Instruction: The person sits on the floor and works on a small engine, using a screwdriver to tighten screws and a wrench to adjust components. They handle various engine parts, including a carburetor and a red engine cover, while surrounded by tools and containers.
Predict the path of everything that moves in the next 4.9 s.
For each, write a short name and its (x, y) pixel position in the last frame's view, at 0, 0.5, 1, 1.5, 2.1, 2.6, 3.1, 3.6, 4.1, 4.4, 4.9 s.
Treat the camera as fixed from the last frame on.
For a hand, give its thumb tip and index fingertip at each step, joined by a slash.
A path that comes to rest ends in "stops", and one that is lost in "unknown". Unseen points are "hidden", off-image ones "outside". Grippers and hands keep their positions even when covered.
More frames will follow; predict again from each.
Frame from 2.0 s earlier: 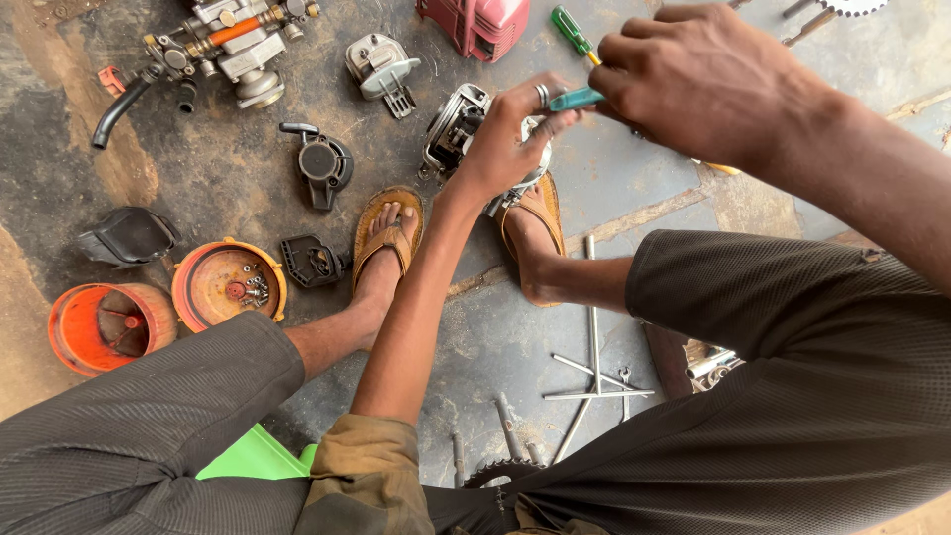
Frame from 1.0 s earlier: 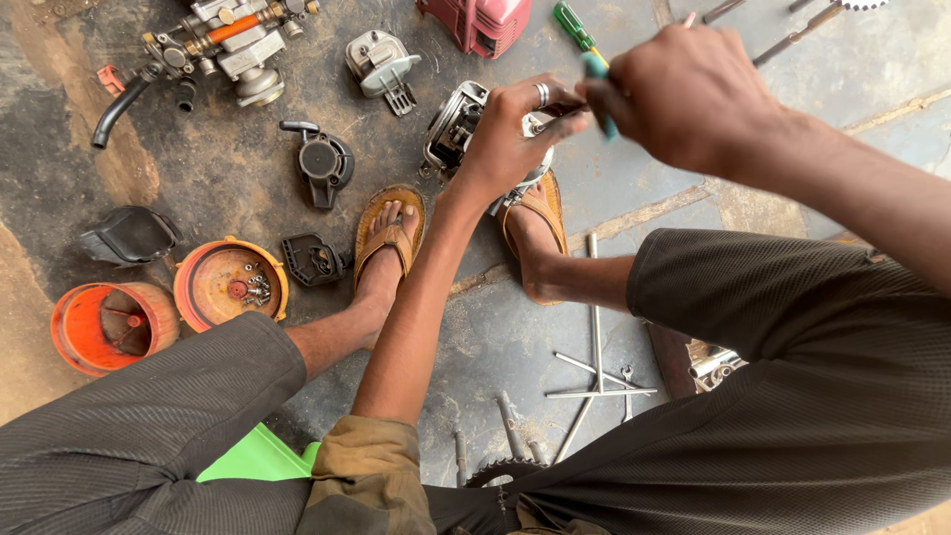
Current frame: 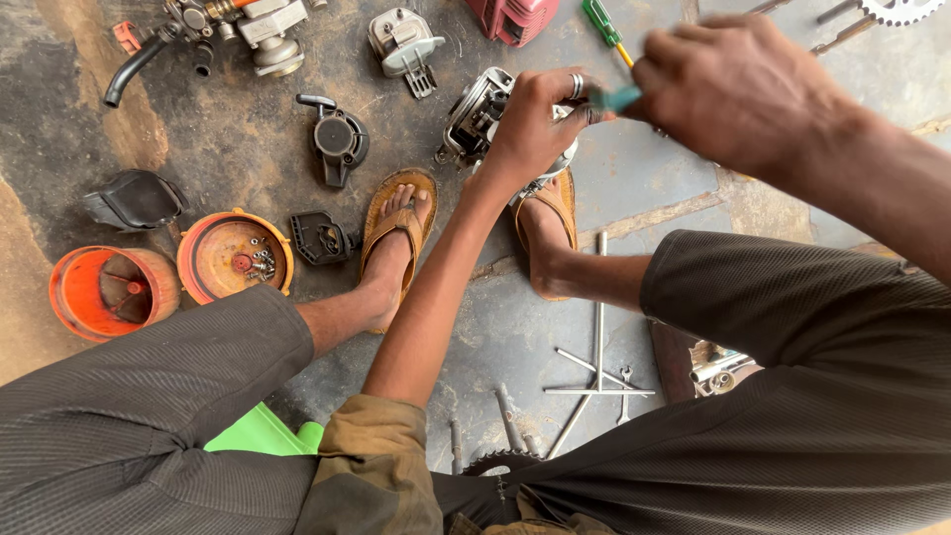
teal T-handle hex key: (614, 100) (630, 109) (628, 106) (624, 86) (636, 118) (623, 96) (596, 103) (600, 117) (615, 126) (618, 130) (620, 135)
small metal engine: (481, 122) (481, 123) (480, 125) (480, 126) (488, 123) (487, 125) (491, 125) (524, 127) (520, 134) stops
left hand: (614, 115)/(603, 108) (613, 113)/(610, 100) (615, 125)/(617, 107) (616, 119)/(614, 104) (613, 124)/(617, 108) (605, 118)/(601, 114) (582, 130)/(580, 121) (591, 169)/(575, 107) (589, 176)/(575, 112) (589, 180)/(576, 115) (588, 184)/(574, 118)
right hand: (662, 114)/(639, 81) (678, 118)/(618, 89) (700, 94)/(605, 61) (641, 104)/(661, 97) (681, 121)/(634, 89) (625, 119)/(647, 85) (682, 48)/(658, 62) (645, 90)/(689, 74) (640, 99)/(659, 89) (636, 116)/(656, 97) (636, 120)/(663, 99)

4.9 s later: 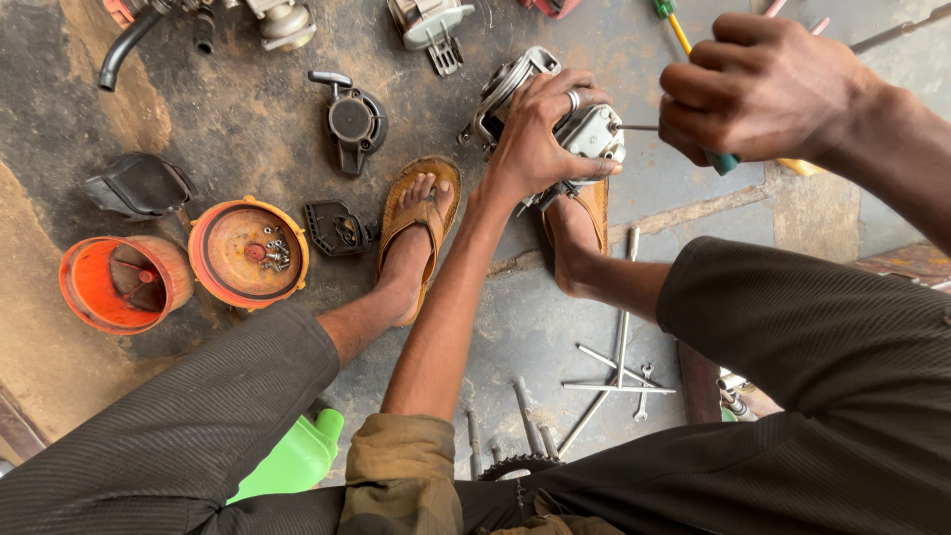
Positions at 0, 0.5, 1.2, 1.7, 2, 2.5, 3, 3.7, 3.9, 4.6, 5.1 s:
teal T-handle hex key: (658, 129) (632, 127) (659, 130) (659, 132) (658, 128) (648, 122) (646, 120) (625, 162) (614, 167) (615, 156) (607, 164)
left hand: (615, 177)/(605, 102) (612, 173)/(603, 101) (614, 173)/(603, 106) (617, 178)/(605, 107) (615, 172)/(605, 101) (595, 189)/(618, 93) stops
right hand: (678, 114)/(713, 94) (680, 119)/(670, 105) (707, 153)/(756, 118) (695, 144)/(726, 107) (698, 135)/(714, 116) (775, 98)/(706, 96) (747, 100)/(663, 111) (707, 179)/(627, 155) (701, 181)/(629, 155) (702, 162)/(636, 150) (686, 149)/(635, 143)

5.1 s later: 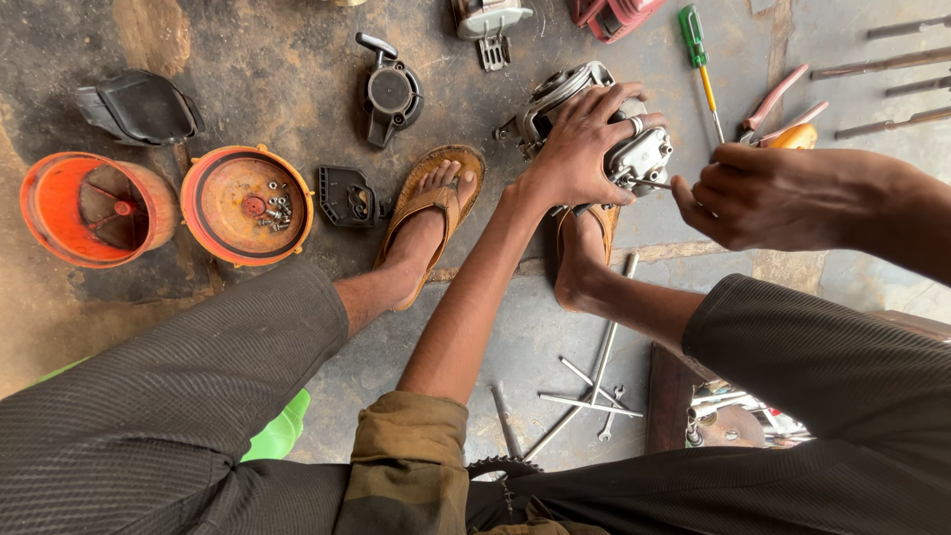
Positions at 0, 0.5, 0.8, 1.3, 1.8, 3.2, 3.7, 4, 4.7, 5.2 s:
teal T-handle hex key: (666, 186) (664, 187) (664, 189) (657, 191) (675, 179) hidden (647, 268) stops
small metal engine: (594, 129) (596, 129) (592, 133) (598, 137) (605, 151) (620, 127) (610, 139) (592, 145) (566, 163) (569, 172)
left hand: (620, 206)/(658, 123) (629, 205)/(656, 123) (630, 205)/(651, 123) (629, 210)/(653, 124) (654, 190)/(655, 122) (581, 71)/(559, 57) (542, 94)/(505, 107) (527, 110)/(497, 141) (518, 108)/(487, 122) (516, 18)/(497, 14)
right hand: (737, 185)/(690, 171) (707, 195)/(736, 186) (686, 198)/(719, 189) (686, 199)/(717, 198) (730, 195)/(737, 189) (583, 197)/(668, 122) (622, 197)/(657, 102) (622, 181)/(633, 108) (606, 151)/(614, 130) (599, 172)/(610, 148)

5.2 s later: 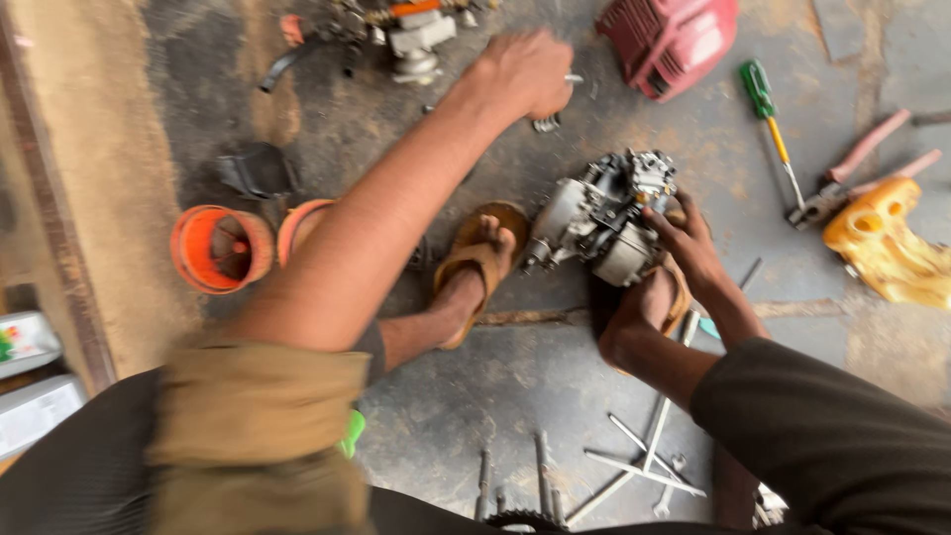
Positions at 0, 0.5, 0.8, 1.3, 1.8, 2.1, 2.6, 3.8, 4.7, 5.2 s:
black plastic air filter base: (409, 237) (409, 237) (407, 248) (520, 169) (663, 150) (655, 162) (650, 164) (643, 169) (642, 173) (652, 182)
left hand: (555, 82)/(540, 79) (402, 233)/(403, 189) (397, 276)/(408, 216) (538, 210)/(512, 163) (640, 160)/(648, 123) (622, 161)/(635, 136) (624, 149)/(636, 127) (615, 160)/(619, 143) (616, 157)/(623, 138) (663, 202)/(679, 144)
right hand: (651, 213)/(671, 188) (676, 252)/(677, 236) (669, 242)/(673, 220) (666, 221)/(660, 191) (689, 156)/(705, 128) (678, 169)/(694, 145) (671, 179)/(686, 159) (673, 179)/(684, 157) (664, 185)/(683, 172) (652, 198)/(652, 178)

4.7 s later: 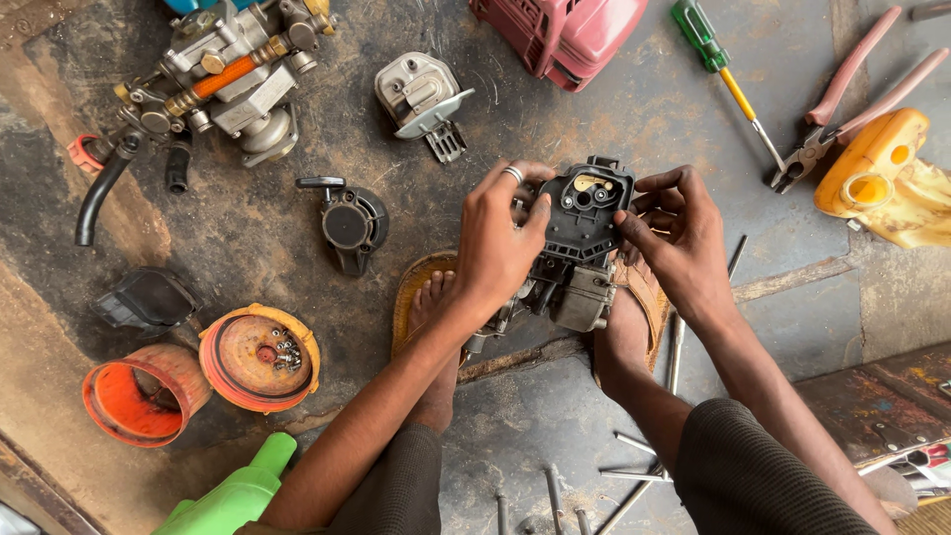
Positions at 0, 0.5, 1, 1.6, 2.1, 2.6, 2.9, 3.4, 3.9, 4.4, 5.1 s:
black plastic air filter base: (585, 211) (619, 207) (627, 202) (624, 201) (621, 207) (616, 209) (617, 206) (614, 207) (619, 207) (607, 207) (552, 180)
left hand: (547, 200)/(551, 172) (617, 248)/(624, 166) (613, 245)/(626, 167) (613, 245)/(621, 168) (615, 244)/(616, 172) (605, 247)/(615, 171) (599, 245)/(612, 168) (597, 244)/(612, 172) (598, 245)/(626, 165) (601, 242)/(615, 169) (330, 273)/(319, 254)
right hand: (618, 218)/(642, 191) (614, 217)/(609, 190) (605, 206)/(600, 188) (604, 210)/(602, 187) stops

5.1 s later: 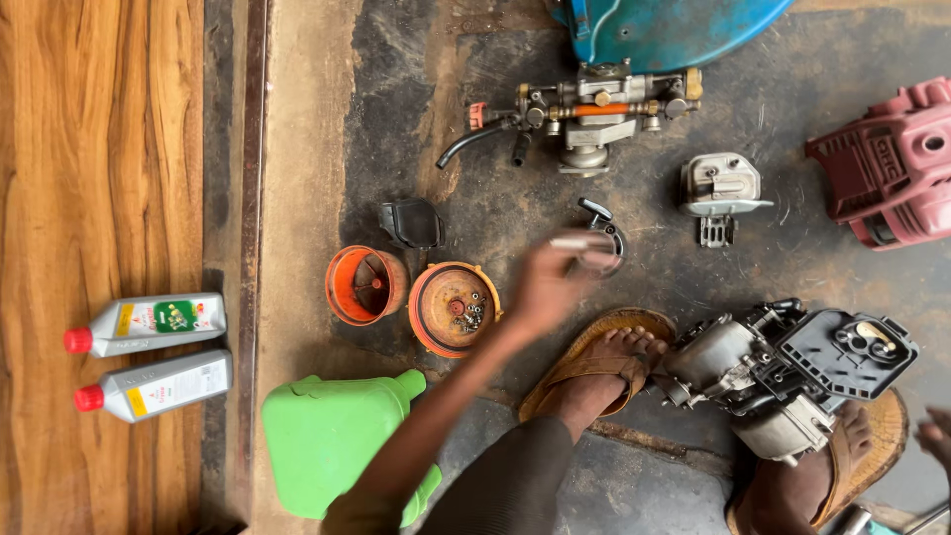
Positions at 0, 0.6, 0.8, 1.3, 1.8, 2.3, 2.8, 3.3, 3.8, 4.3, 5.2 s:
left hand: (605, 271)/(606, 253) (481, 296)/(480, 277) (481, 291)/(485, 273) (484, 267)/(485, 255) (616, 248)/(635, 238) outside outside outside outside outside outside

